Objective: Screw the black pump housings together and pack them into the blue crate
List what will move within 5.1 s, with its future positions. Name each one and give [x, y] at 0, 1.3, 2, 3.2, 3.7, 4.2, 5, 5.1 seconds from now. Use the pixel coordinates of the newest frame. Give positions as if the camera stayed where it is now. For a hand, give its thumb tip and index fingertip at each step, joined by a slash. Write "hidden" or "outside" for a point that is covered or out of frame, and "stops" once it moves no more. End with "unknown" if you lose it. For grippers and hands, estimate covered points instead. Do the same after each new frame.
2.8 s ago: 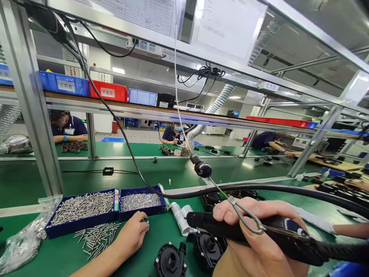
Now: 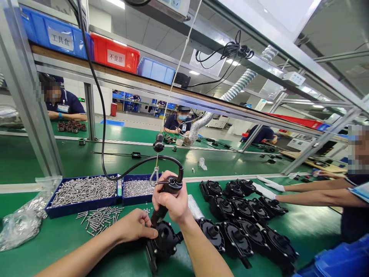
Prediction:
black electric screwdriver: [165, 200] [173, 203] [174, 205] [163, 205] [163, 203] [163, 206] [167, 202] [169, 200]
right hand: [156, 197]/[161, 186] [161, 194]/[167, 192] [167, 206]/[168, 199] [149, 198]/[157, 194] [152, 202]/[157, 195] [154, 211]/[158, 196] [152, 187]/[162, 187] [154, 182]/[164, 184]

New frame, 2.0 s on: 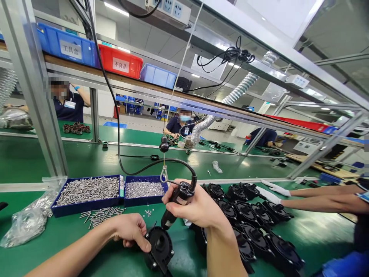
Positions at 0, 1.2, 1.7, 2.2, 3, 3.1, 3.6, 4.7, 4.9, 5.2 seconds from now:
black electric screwdriver: [175, 205] [164, 206] [164, 204] [164, 207] [168, 202] [170, 201] [171, 202] [175, 203] [175, 200] [174, 203]
right hand: [168, 207]/[169, 200] [151, 198]/[158, 194] [153, 202]/[158, 195] [155, 211]/[160, 197] [154, 187]/[163, 188] [156, 183]/[165, 185] [158, 183]/[168, 186] [167, 198]/[168, 196] [166, 193]/[169, 192] [165, 189]/[169, 190]

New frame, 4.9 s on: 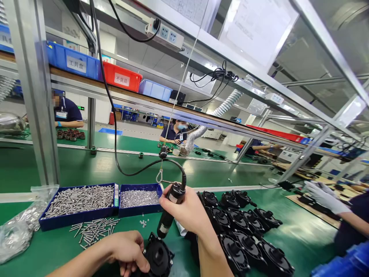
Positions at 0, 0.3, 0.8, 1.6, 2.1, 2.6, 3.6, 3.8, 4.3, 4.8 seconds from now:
black electric screwdriver: [171, 208] [170, 210] [166, 212] [162, 214] [164, 214] [164, 210] [167, 207] [168, 208] [171, 205] [169, 212]
left hand: [144, 276]/[139, 260] [148, 262]/[145, 250] [150, 261]/[143, 256] [150, 262]/[148, 254] [150, 262]/[146, 247] [133, 225]/[144, 216] [142, 254]/[138, 248] [143, 255]/[140, 249] [147, 260]/[137, 251] [152, 260]/[142, 252]
right hand: [162, 201]/[165, 200] [162, 197]/[166, 198] [157, 203]/[161, 202] [151, 217]/[156, 209] [155, 223]/[159, 208] [150, 205]/[157, 204] [154, 192]/[162, 196] [155, 198]/[161, 199] [161, 197]/[165, 197] [157, 201]/[162, 203]

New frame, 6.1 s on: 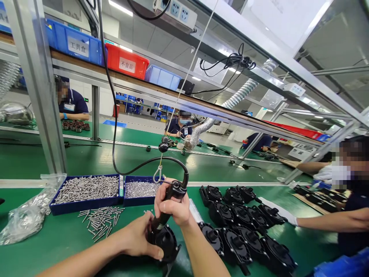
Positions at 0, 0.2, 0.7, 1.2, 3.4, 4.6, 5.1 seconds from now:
black electric screwdriver: [167, 205] [166, 208] [167, 207] [186, 204] [301, 245] [225, 210] [184, 204]
black pump housing: [164, 245] [164, 246] [164, 246] [167, 252] [184, 235] stops
black pump housing: hidden hidden hidden hidden outside [166, 254] [162, 252]
left hand: [161, 258]/[163, 227] [165, 264]/[171, 215] [165, 263]/[169, 210] outside/[165, 220] outside/[114, 249] [151, 236]/[146, 234] [161, 249]/[144, 241]
right hand: [158, 206]/[163, 197] [155, 212]/[160, 198] [153, 198]/[160, 194] [183, 182]/[189, 181] [297, 217]/[295, 213] [221, 194]/[226, 191] [179, 190]/[183, 186]

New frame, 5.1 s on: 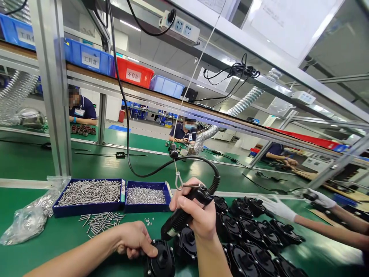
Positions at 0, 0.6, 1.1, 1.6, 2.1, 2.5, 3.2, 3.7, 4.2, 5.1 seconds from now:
black electric screwdriver: [186, 213] [176, 212] [171, 214] [171, 216] [177, 218] [183, 221] [183, 223] [182, 223] [181, 224] [177, 213]
black pump housing: [160, 262] [158, 260] [157, 261] [159, 266] [150, 261] [150, 261] [150, 261] [150, 261] [148, 265] [156, 273]
left hand: [161, 261]/[144, 251] [160, 258]/[143, 250] [159, 260]/[145, 248] [159, 258]/[151, 245] [142, 222]/[144, 223] [143, 227]/[149, 219] [141, 218]/[141, 224] [139, 226]/[144, 226] [144, 249]/[139, 244] [149, 264]/[142, 247]
right hand: [180, 197]/[184, 194] [167, 202]/[175, 197] [159, 206]/[167, 200] [168, 227]/[167, 206] [170, 237]/[172, 215] [173, 241]/[175, 219] [173, 240]/[175, 217] [172, 240]/[174, 216] [172, 241]/[174, 218] [166, 204]/[171, 201]

